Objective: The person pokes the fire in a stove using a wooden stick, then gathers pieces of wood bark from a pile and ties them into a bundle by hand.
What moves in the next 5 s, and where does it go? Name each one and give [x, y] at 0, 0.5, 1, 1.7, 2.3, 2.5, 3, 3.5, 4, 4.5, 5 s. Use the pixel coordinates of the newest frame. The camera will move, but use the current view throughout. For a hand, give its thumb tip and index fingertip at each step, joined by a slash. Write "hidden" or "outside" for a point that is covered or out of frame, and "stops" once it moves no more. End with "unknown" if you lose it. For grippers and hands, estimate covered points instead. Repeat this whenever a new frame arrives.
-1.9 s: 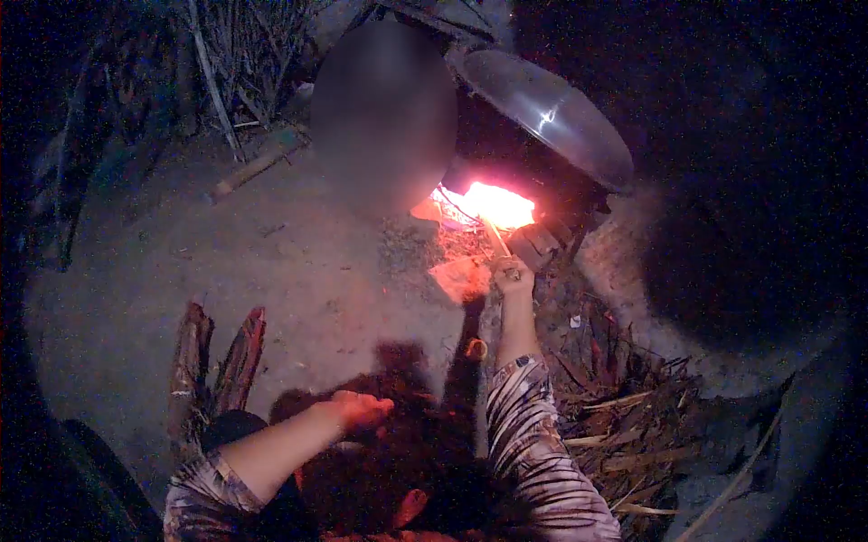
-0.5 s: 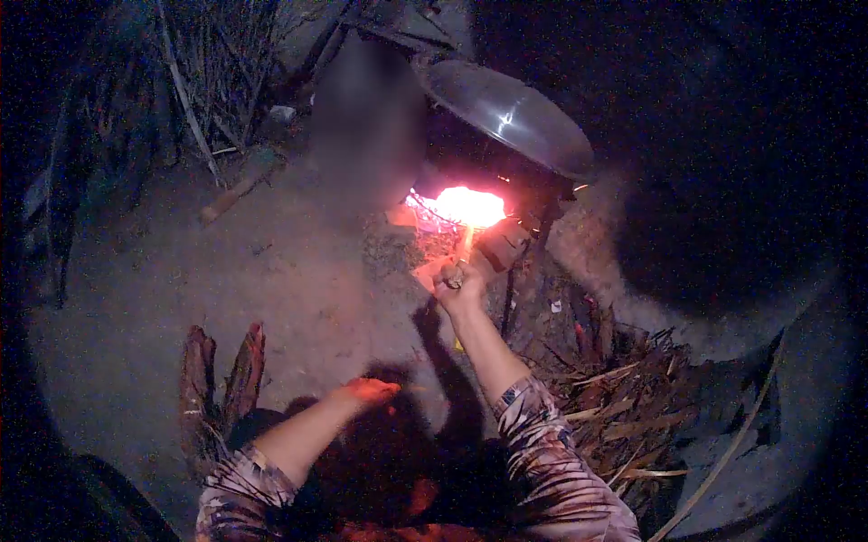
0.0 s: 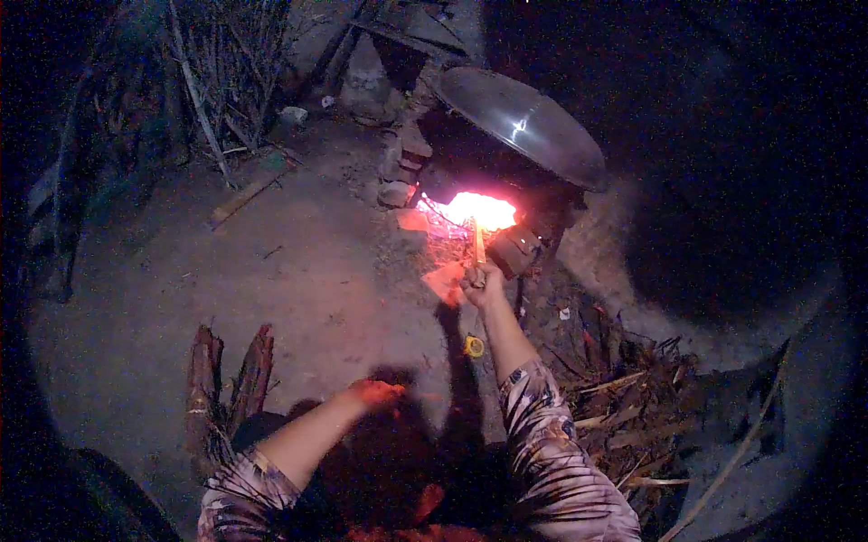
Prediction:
long wooden poking stick: [479, 244] [499, 247] [492, 255] [501, 229] [484, 233] [464, 223] [496, 241] [541, 366] [539, 390] [539, 377] [476, 280]
left hand: [402, 397]/[404, 394] [419, 400]/[417, 400] [414, 393]/[414, 395] [406, 387]/[409, 392] [406, 392]/[395, 404] [406, 378]/[395, 394] [399, 381]/[404, 375] [391, 394]/[393, 381] [410, 434]/[417, 417] [388, 433]/[390, 418] [385, 429]/[390, 416]
right hand: [480, 265]/[481, 269] [507, 266]/[503, 270] [504, 279]/[502, 285] [527, 232]/[524, 232] [487, 253]/[483, 255] [471, 243]/[469, 246] [500, 268]/[499, 274] [574, 438]/[564, 434] [558, 444]/[553, 444] [564, 436]/[556, 430] [504, 339]/[499, 335]

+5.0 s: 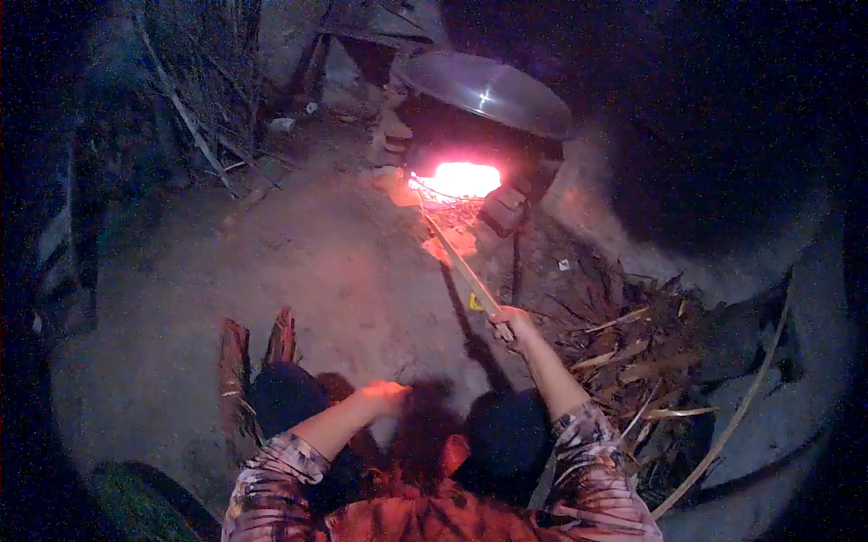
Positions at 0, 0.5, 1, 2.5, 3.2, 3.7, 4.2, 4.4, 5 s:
long wooden poking stick: [464, 268] [461, 263] [476, 255] [472, 251] [476, 266] [476, 249] [477, 257] [476, 248] [493, 271]
left hand: [404, 409]/[408, 397] [417, 412]/[410, 409] [423, 401]/[418, 403] [421, 405]/[419, 398] [420, 401]/[417, 399] [412, 397]/[410, 393] [411, 397]/[411, 392] [414, 398]/[410, 391] [428, 399]/[420, 399]
right hand: [495, 318]/[491, 314] [475, 308]/[472, 303] [476, 297]/[477, 293] [468, 302]/[471, 295] [459, 309]/[459, 310] [476, 293]/[476, 292] [481, 299]/[479, 298] [485, 292]/[482, 288] [509, 304]/[504, 303]

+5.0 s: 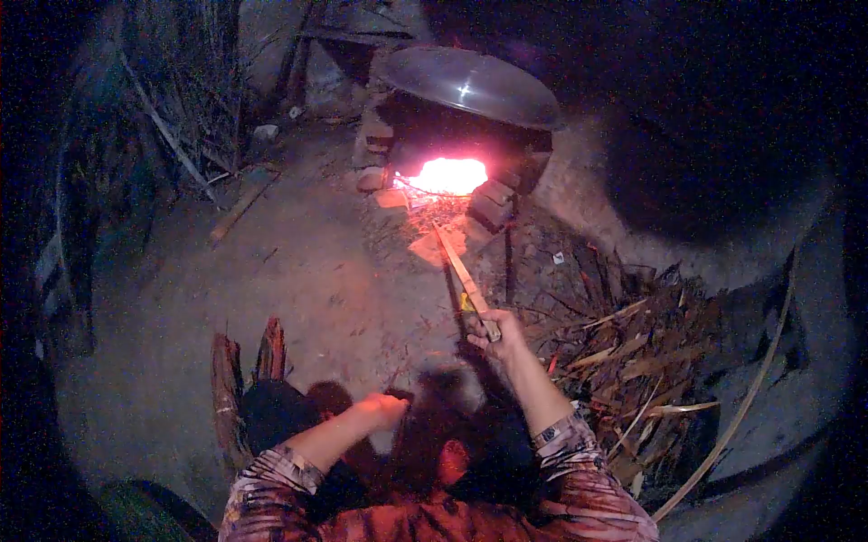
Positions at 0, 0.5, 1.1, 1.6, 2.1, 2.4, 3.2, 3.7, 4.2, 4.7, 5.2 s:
long wooden poking stick: [465, 279] [469, 270] [461, 274] [458, 272] [473, 269] [466, 274] [449, 273] [455, 259] [441, 260] [454, 267] [489, 304]
left hand: [406, 410]/[399, 410] [390, 416]/[389, 410] [394, 390]/[396, 392] [388, 387]/[389, 392] [404, 412]/[399, 414] [408, 417]/[400, 420] [396, 423]/[393, 422] [386, 428]/[387, 419] [388, 430]/[390, 418] [391, 434]/[398, 421] [391, 436]/[391, 426]
right hand: [483, 314]/[479, 312] [487, 308]/[485, 304] [505, 314]/[500, 314] [494, 317]/[492, 315] [481, 310]/[477, 312] [473, 316]/[472, 315] [463, 319]/[460, 312] [456, 306]/[457, 302] [453, 312]/[452, 305] [457, 319]/[461, 311] [513, 355]/[511, 338]

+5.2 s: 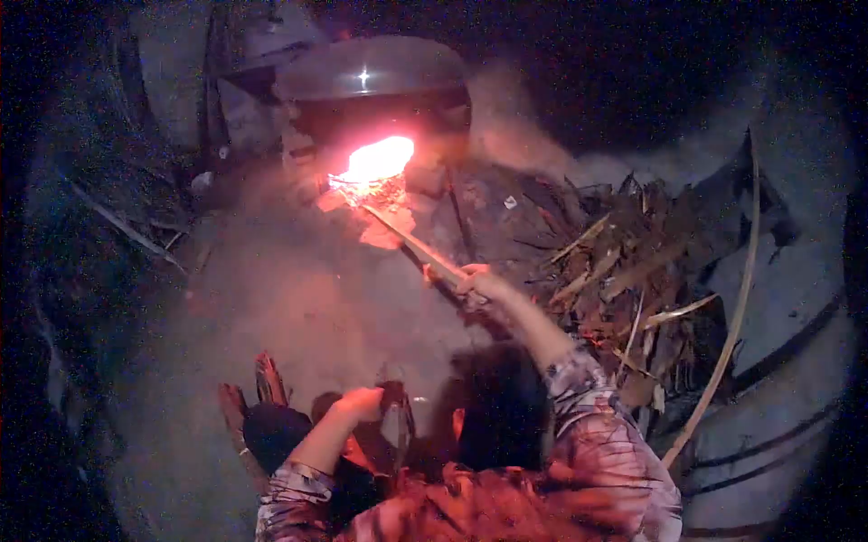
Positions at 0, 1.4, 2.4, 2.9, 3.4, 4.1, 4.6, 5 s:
long wooden poking stick: [423, 248] [468, 287] [482, 296] [485, 298] [492, 290] [369, 329] [365, 343] [360, 346]
left hand: [380, 409]/[379, 401] [370, 409]/[372, 402] [371, 422]/[376, 413] [398, 456]/[403, 448] [412, 447]/[411, 442] [394, 396]/[390, 379] [216, 413]/[212, 405] [268, 438]/[265, 435]
right hand: [462, 289]/[458, 275] [500, 336]/[504, 326] [524, 364]/[525, 351] [525, 368]/[530, 358] [562, 362]/[559, 339] [559, 339]/[525, 309] [545, 334]/[504, 313] [521, 322]/[477, 304]

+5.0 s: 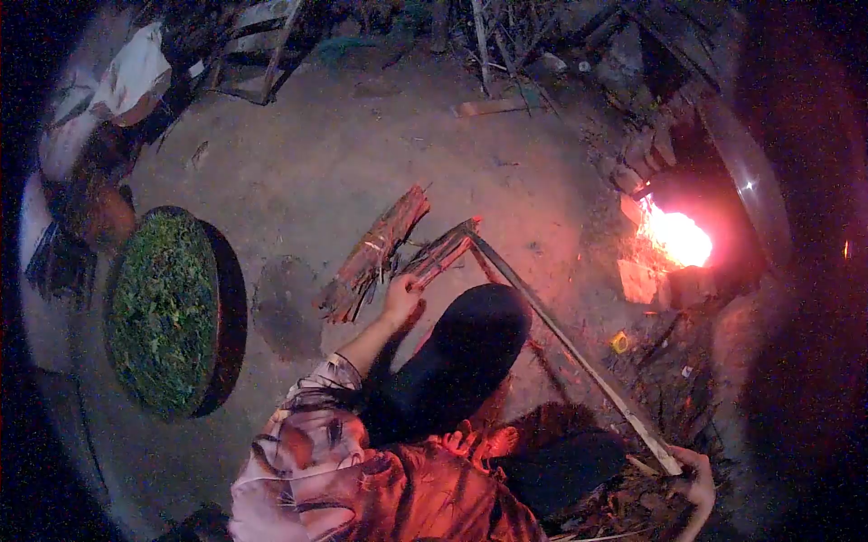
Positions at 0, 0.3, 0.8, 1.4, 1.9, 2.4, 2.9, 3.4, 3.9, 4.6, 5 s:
long wooden poking stick: [574, 350] [575, 353] [589, 378] [588, 366] [614, 387] [668, 432] [599, 422] [586, 432] stops
small tied bark bundle: [439, 253] [441, 256] [470, 263] [471, 260] [473, 275] stops
left hand: [419, 290]/[419, 284] [414, 286]/[405, 276] [430, 296]/[415, 272] [449, 291]/[426, 271] [441, 299]/[421, 282] [455, 266]/[441, 250] [562, 329]/[576, 309] [484, 428]/[494, 412] [482, 432]/[503, 414] [483, 427]/[507, 410] [493, 415]/[514, 399]
right hand: [666, 485]/[670, 450] [663, 491]/[668, 457] [669, 503]/[679, 470] [682, 494]/[680, 461] [663, 501]/[661, 475] [647, 527]/[657, 505] [528, 502]/[533, 498] [597, 527]/[600, 526] outside [657, 537]/[663, 539] [660, 526]/[669, 535]

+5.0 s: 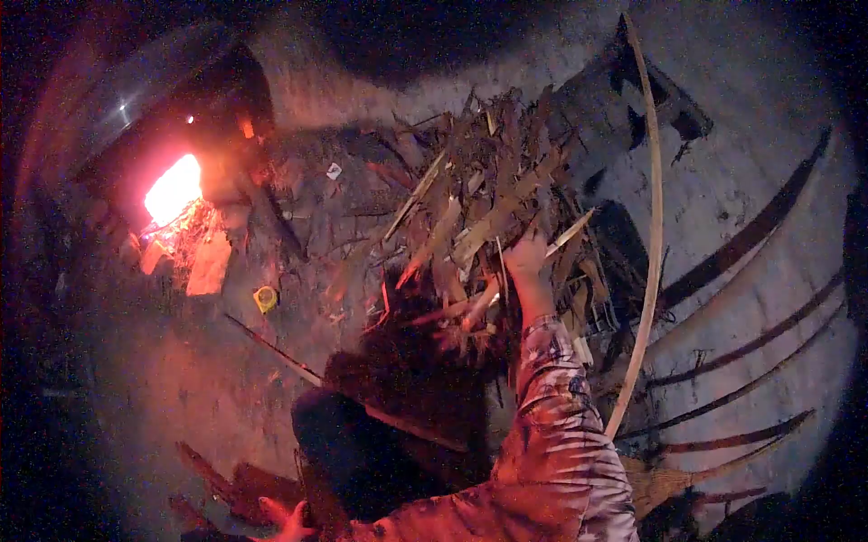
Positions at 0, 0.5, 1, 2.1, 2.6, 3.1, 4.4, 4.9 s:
bunch of long bark strips: [499, 217] [501, 205] [493, 202] [634, 127] [584, 78] [470, 92] [405, 300] [385, 339]
left hand: [309, 521]/[293, 493] [302, 492]/[287, 465] [302, 487]/[290, 461] [309, 521]/[304, 498] [292, 516]/[286, 492] [158, 414]/[95, 338] [394, 447]/[346, 384] [310, 498]/[307, 437]
right hand: [514, 246]/[535, 225] [506, 218]/[523, 208] [494, 229]/[507, 219] [686, 120]/[681, 116] [650, 63]/[639, 55] [517, 73]/[510, 61] [410, 382]/[377, 376] [471, 494]/[421, 480]

